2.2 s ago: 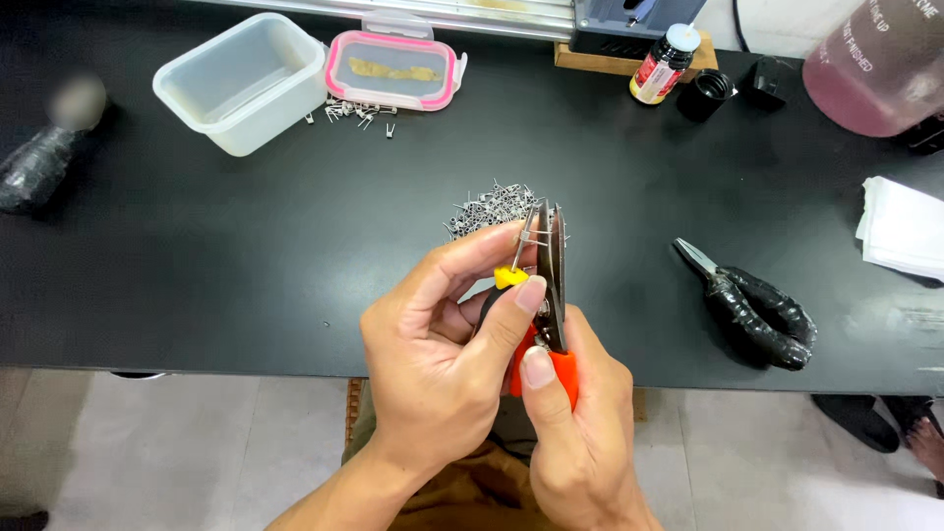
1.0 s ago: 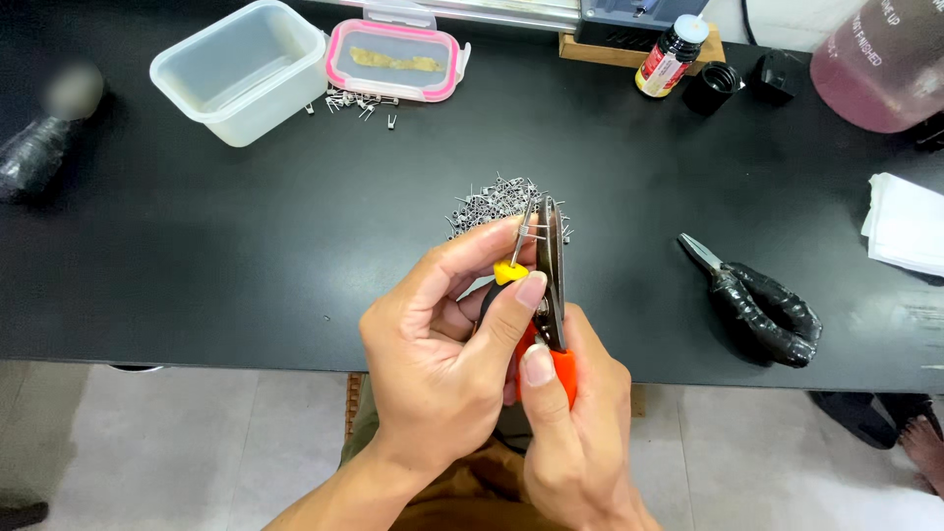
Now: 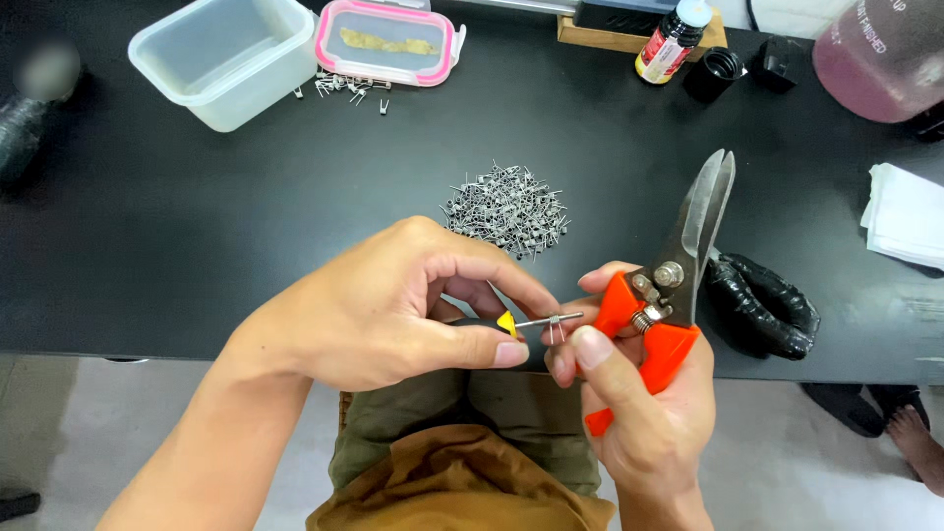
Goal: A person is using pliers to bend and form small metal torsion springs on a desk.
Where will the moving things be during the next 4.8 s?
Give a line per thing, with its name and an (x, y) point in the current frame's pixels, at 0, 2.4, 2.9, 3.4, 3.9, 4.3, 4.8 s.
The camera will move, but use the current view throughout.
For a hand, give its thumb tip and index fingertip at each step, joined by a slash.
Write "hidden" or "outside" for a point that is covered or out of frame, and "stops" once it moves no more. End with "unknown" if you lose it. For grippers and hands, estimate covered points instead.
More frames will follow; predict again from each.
red-handled snips: (662, 292) (864, 251) stops
pliers with black taped handles: (754, 299) (754, 299) (754, 299) (754, 299) (754, 299) (754, 299) (645, 339)
small black and yellow screwdriver: (504, 324) (363, 231) (386, 236) (481, 324) (502, 343) (498, 352) (503, 282)
small metal torsion spring: hidden hidden hidden (557, 297) (565, 324) (539, 339) (541, 247)
left hand: (523, 352)/(558, 326) (377, 243)/(397, 229) (402, 250)/(424, 231) (497, 350)/(520, 333) (521, 370)/(548, 351) (511, 377)/(549, 338) (516, 294)/(552, 239)
right hand: (589, 334)/(588, 288) (701, 276)/(702, 253) (464, 279)/(459, 269) (574, 304)/(568, 298) (562, 330)/(572, 318) (660, 315)/(693, 256) (619, 330)/(629, 273)

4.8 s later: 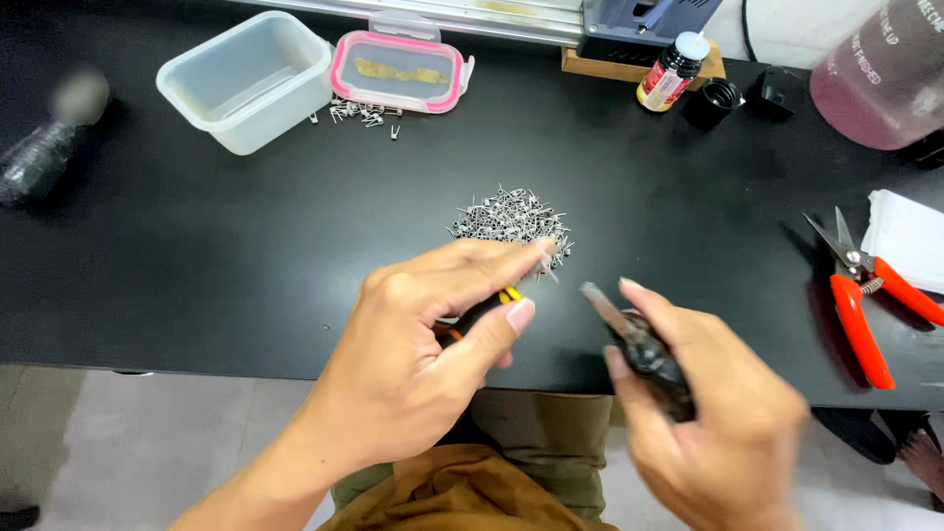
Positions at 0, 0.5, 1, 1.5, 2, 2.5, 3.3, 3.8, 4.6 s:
pliers with black taped handles: (646, 354) (605, 334) (608, 340) (637, 355) (633, 347) (634, 348) (637, 359) (638, 361) (636, 376)
small black and yellow screwdriver: (509, 296) (514, 287) (511, 286) (508, 298) (505, 297) (508, 303) (496, 315) (486, 347) hidden
small metal torsion spring: (546, 263) (546, 250) (546, 254) (543, 270) (540, 275) (542, 281) (536, 299) (528, 308) (528, 312)
left hand: (522, 308)/(556, 256) (533, 308)/(556, 236) (527, 303)/(554, 238) (520, 316)/(539, 257) (523, 320)/(543, 270) (522, 323)/(544, 281) (522, 330)/(541, 309) (519, 312)/(533, 333) (515, 312)/(525, 329)
right hand: (622, 345)/(631, 290) (607, 322)/(606, 266) (593, 326)/(602, 273) (623, 349)/(617, 301) (615, 349)/(602, 297) (617, 349)/(601, 297) (630, 365)/(603, 310) (644, 365)/(600, 311) (625, 388)/(603, 325)

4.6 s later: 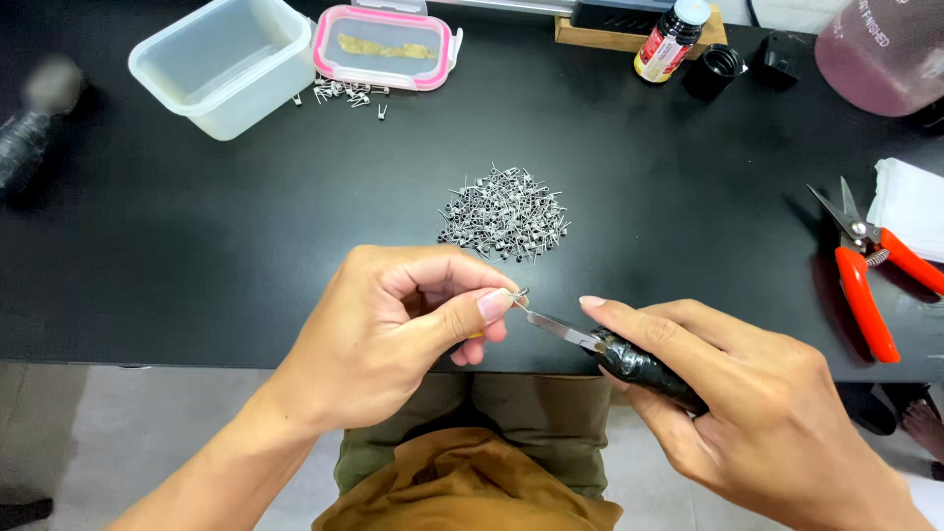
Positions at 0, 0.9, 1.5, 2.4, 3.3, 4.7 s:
pliers with black taped handles: (631, 361) (658, 368) (640, 408) (637, 409) (656, 405) (636, 424)
small metal torsion spring: (519, 298) (497, 307) (498, 405) (508, 409) (486, 400) (495, 434)
left hand: (504, 299)/(516, 316) (484, 316)/(489, 306) (500, 400)/(493, 386) (506, 396)/(500, 391) (489, 390)/(482, 382) (489, 416)/(479, 418)
right hand: (621, 373)/(597, 309) (664, 403)/(628, 310) (633, 391)/(572, 351) (646, 391)/(566, 357) (635, 385)/(588, 346) (623, 384)/(557, 380)

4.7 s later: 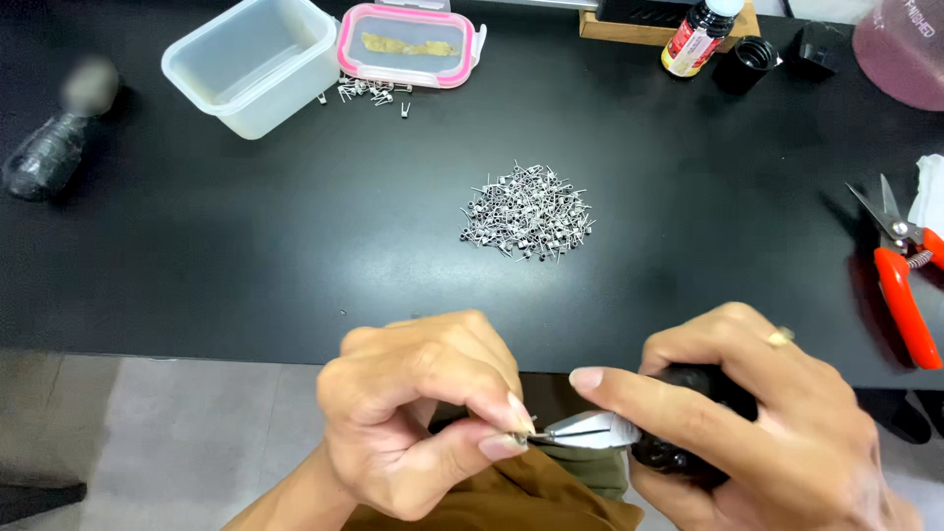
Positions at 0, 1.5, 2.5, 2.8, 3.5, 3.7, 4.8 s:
pliers with black taped handles: (667, 431) (674, 425) (684, 408) (652, 355) (588, 413) (549, 417) (543, 421)
small black and yellow screwdriver: hidden hidden (479, 378) (520, 375) (481, 312) (488, 310) (495, 310)
small metal torsion spring: (522, 438) (542, 425) (573, 386) (578, 366) (528, 313) (533, 308) (537, 305)
left hand: (518, 420)/(508, 422) (545, 413)/(535, 412) (565, 394)/(560, 387) (531, 403)/(588, 371) (501, 343)/(533, 318) (506, 331)/(534, 312) (519, 333)/(541, 308)
right hand: (653, 389)/(585, 383) (693, 398)/(600, 375) (586, 389)/(614, 362) (595, 355)/(611, 331) (575, 407)/(541, 377) (542, 409)/(498, 381) (533, 416)/(488, 390)

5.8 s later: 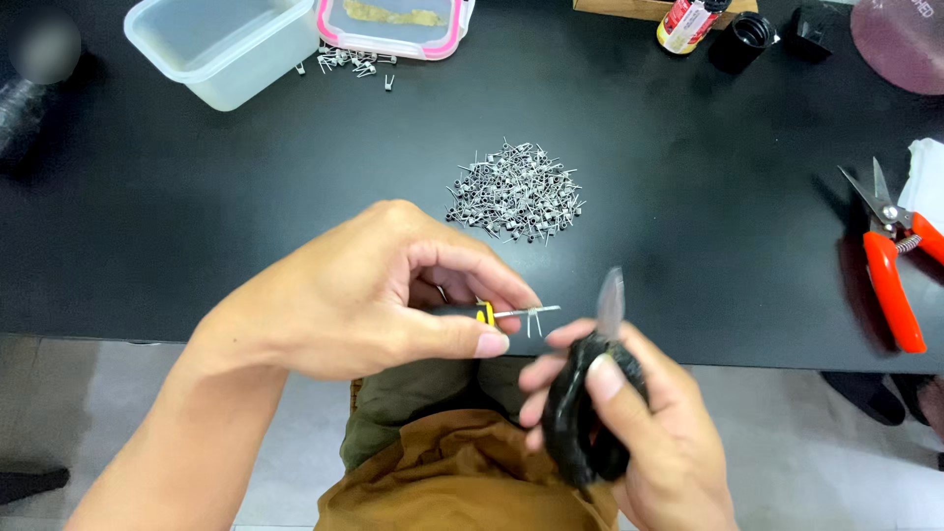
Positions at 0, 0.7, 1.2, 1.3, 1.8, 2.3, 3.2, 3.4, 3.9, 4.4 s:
pliers with black taped handles: (594, 381) (634, 371) (649, 388) (676, 382) (748, 292) (746, 278) stops
small black and yellow screwdriver: (484, 314) (419, 295) (341, 237) (345, 220) (347, 158) (457, 233) (460, 246) (469, 258) (516, 332) (522, 352)
small metal torsion spring: (533, 314) (461, 299) (419, 247) (419, 247) hidden hidden hidden hidden hidden hidden
small metal torsion spring: hidden hidden hidden hidden hidden hidden hidden hidden (585, 309) (570, 344)
left hand: (507, 347)/(534, 321) (437, 331)/(469, 301) (362, 266)/(396, 196) (368, 239)/(388, 226) (386, 199)/(375, 139) (473, 253)/(495, 225) (475, 265)/(494, 241) (485, 280)/(512, 257) (533, 361)/(561, 341) (535, 374)/(584, 347)
right hand: (595, 370)/(555, 345) (639, 364)/(604, 331) (636, 390)/(617, 353) (664, 386)/(642, 346) (718, 298)/(724, 240) (544, 276)/(531, 237) (503, 286)/(523, 288) (537, 276)/(543, 285) (583, 317)/(587, 315) (589, 341)/(606, 311)

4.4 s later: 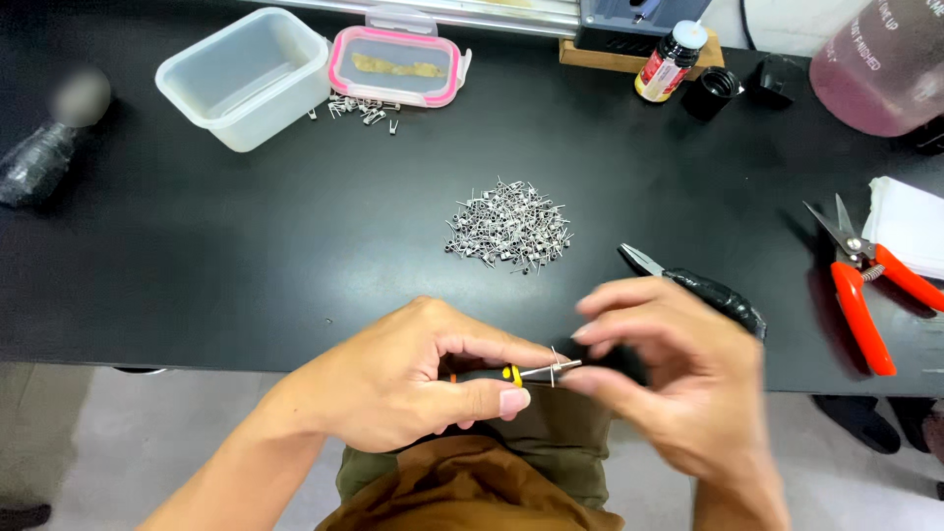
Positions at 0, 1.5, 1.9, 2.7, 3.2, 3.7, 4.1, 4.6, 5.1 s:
pliers with black taped handles: (701, 295) (602, 354) (597, 357) (626, 360) stops
small black and yellow screwdriver: (510, 375) (499, 306) (491, 306) (496, 323) (504, 325) (500, 318) (496, 313) (499, 320) (481, 337)
small metal torsion spring: (555, 367) (535, 272) (530, 276) (543, 304) (548, 308) (540, 301) (529, 293) (535, 301) (522, 318)
left hand: (522, 395)/(568, 371) (514, 330)/(545, 259) (505, 329)/(541, 262) (509, 333)/(544, 305) (517, 337)/(548, 308) (515, 333)/(541, 298) (511, 332)/(530, 283) (518, 342)/(539, 296) (508, 351)/(520, 336)
right hand: (572, 365)/(588, 337) (583, 357)/(576, 298) (577, 359)/(576, 304) (610, 351)/(593, 311) (617, 358)/(600, 316) (612, 362)/(595, 319) (604, 372)/(587, 317) (611, 370)/(593, 317) (617, 377)/(590, 323)

